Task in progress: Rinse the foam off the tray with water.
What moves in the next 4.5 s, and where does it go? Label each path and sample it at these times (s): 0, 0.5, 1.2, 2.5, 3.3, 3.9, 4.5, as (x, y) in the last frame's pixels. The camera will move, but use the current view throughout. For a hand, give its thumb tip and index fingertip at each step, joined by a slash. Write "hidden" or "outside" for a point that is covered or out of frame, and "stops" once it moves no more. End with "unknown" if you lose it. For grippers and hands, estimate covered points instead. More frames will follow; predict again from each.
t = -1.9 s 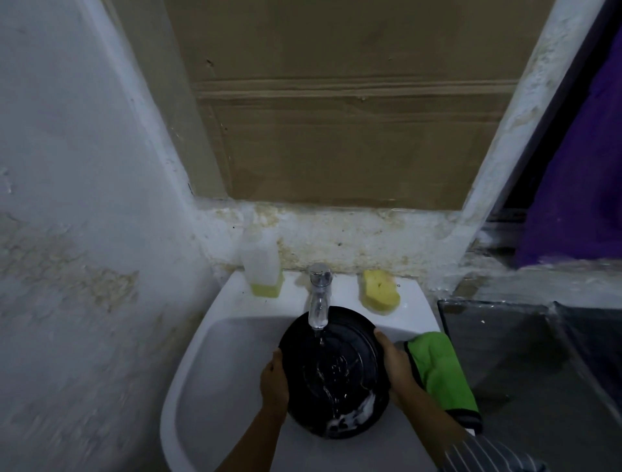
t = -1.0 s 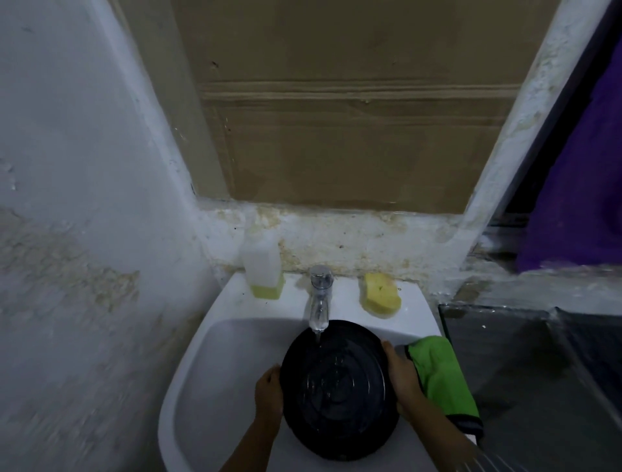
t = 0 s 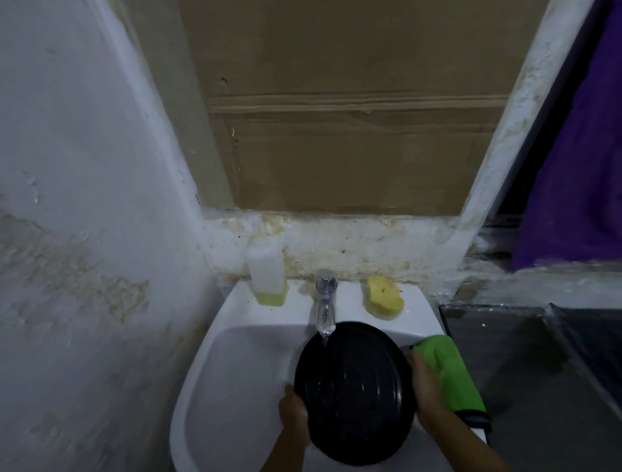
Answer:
round black tray: (355, 392) (361, 403) (343, 399) (303, 409) (376, 409) (341, 411) (316, 409)
left hand: (291, 385)/(305, 397) (300, 381)/(303, 379) (290, 362)/(312, 368) (237, 387)/(254, 397) (314, 355)/(321, 363) (296, 359)/(302, 380) (285, 391)/(292, 401)
right hand: (406, 353)/(395, 364) (408, 357)/(396, 375) (397, 361)/(382, 373) (306, 338)/(313, 362) (385, 339)/(387, 348) (372, 357)/(364, 367) (341, 353)/(335, 365)

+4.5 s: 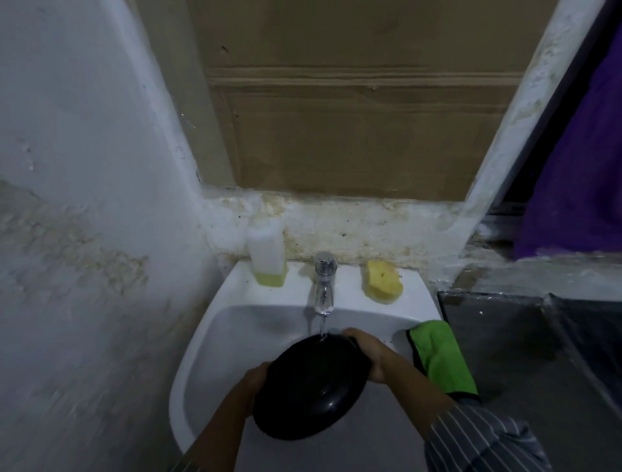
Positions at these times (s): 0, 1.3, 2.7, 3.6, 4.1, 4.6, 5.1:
round black tray: (312, 386) (320, 395) (322, 380) (318, 374) (299, 376) (303, 390) (310, 390)
left hand: (281, 369)/(289, 378) (260, 360)/(265, 403) (277, 383)/(271, 388) (274, 356)/(275, 357) (254, 368)/(263, 379) (264, 366)/(252, 362) (267, 364)/(262, 365)
right hand: (338, 335)/(332, 346) (363, 373)/(366, 384) (366, 356)/(368, 360) (359, 349)/(367, 352) (336, 375)/(342, 387) (345, 295)/(355, 286) (309, 308)/(306, 275)

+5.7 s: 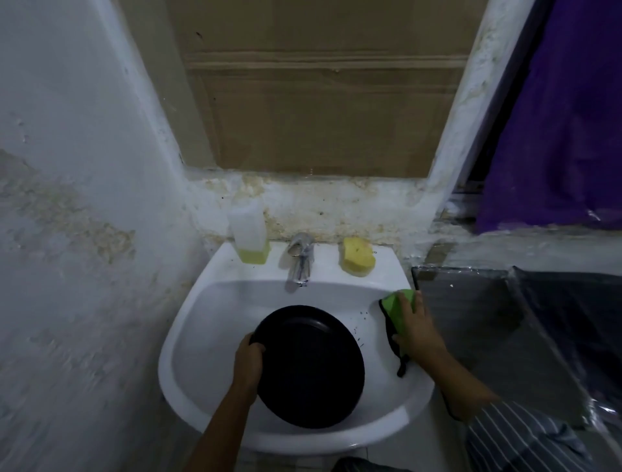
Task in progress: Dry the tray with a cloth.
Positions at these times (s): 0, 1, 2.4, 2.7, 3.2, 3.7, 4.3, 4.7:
round black tray: (308, 366) (310, 347) (344, 327) (366, 332) (345, 319) (332, 310) (327, 304) (337, 301)
green cloth with black trim: (399, 316) (418, 298) (356, 353) (375, 303) (372, 313) (347, 271) (317, 318) (342, 267)
left hand: (263, 353)/(269, 337) (282, 328)/(283, 307) (279, 283)/(293, 306) (300, 284)/(312, 308) (278, 273)/(293, 294) (270, 269)/(281, 295) (264, 271)/(282, 283) (268, 263)/(278, 282)
right hand: (394, 338)/(401, 295) (429, 278)/(427, 261) (329, 371)/(327, 335) (337, 303)/(349, 280) (334, 317)/(339, 290) (316, 278)/(322, 253) (287, 336)/(290, 301) (308, 273)/(318, 248)

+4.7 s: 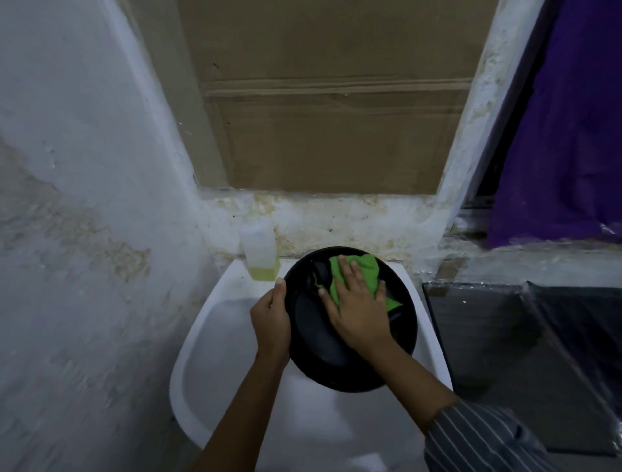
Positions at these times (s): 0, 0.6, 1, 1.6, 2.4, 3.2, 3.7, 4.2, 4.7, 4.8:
round black tray: (350, 319) (359, 318) (353, 310) (376, 349) (378, 337) (371, 336) (356, 312) (381, 301) (361, 313) (356, 313)
green cloth with black trim: (357, 285) (396, 305) (352, 335) (371, 315) (367, 327) (383, 285) (378, 358) (444, 259) (413, 260) (398, 266)
left hand: (281, 281)/(291, 300) (296, 268)/(305, 295) (286, 269)/(298, 284) (307, 291)/(310, 316) (320, 275)/(325, 305) (309, 275)/(311, 300) (293, 265)/(299, 286) (309, 243)/(343, 259) (327, 256)/(347, 271) (327, 254)/(349, 273)
right hand: (320, 290)/(330, 265) (357, 301)/(379, 281) (315, 353)/(314, 313) (325, 312)/(338, 280) (325, 320)/(339, 287) (354, 315)/(353, 283) (340, 409)/(344, 362) (417, 277)/(415, 259) (396, 259)/(393, 246) (365, 278)/(365, 250)

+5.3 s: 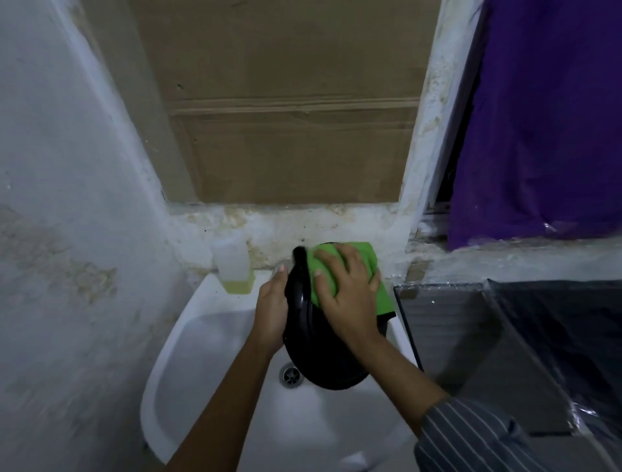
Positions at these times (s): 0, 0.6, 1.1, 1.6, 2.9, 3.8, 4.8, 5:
round black tray: (333, 318) (339, 298) (325, 297) (335, 318) (329, 282) (341, 320) (358, 331) (358, 327)
green cloth with black trim: (343, 279) (331, 287) (373, 302) (331, 296) (377, 306) (356, 267) (429, 372) (437, 372)
left hand: (284, 264)/(309, 274) (284, 269)/(308, 271) (264, 279)/(288, 279) (279, 278)/(300, 281) (284, 268)/(301, 266) (316, 265)/(326, 284) (302, 323)/(284, 320) (301, 324)/(312, 319)
right hand: (316, 271)/(313, 253) (298, 287)/(297, 268) (379, 299)/(374, 278) (295, 300)/(289, 278) (372, 293)/(378, 273) (359, 249)/(350, 259) (417, 325)/(417, 336) (424, 318)/(419, 328)

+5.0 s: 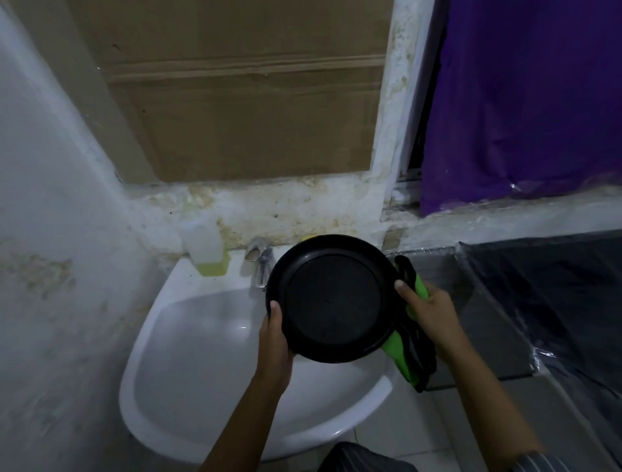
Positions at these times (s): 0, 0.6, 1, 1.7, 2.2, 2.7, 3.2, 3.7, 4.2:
round black tray: (334, 298) (348, 284) (309, 276) (317, 290) (305, 293) (331, 293) (323, 281) (307, 287) (304, 304)
green cloth with black trim: (411, 333) (347, 273) (357, 305) (305, 268) (322, 303) (312, 248) (288, 313) (352, 275) (397, 308)
left hand: (277, 300)/(289, 294) (292, 268)/(300, 259) (248, 249)/(266, 255) (257, 265)/(271, 264) (239, 264)/(260, 274) (267, 266)/(282, 270) (254, 263)/(268, 262) (238, 269)/(260, 278) (231, 297)/(246, 289)
right hand: (397, 284)/(393, 293) (299, 267)/(309, 240) (325, 334)/(319, 305) (279, 296)/(265, 278) (310, 324)/(308, 285) (316, 263)/(310, 235) (286, 328)/(284, 311) (356, 287)/(363, 276) (378, 298)/(381, 302)

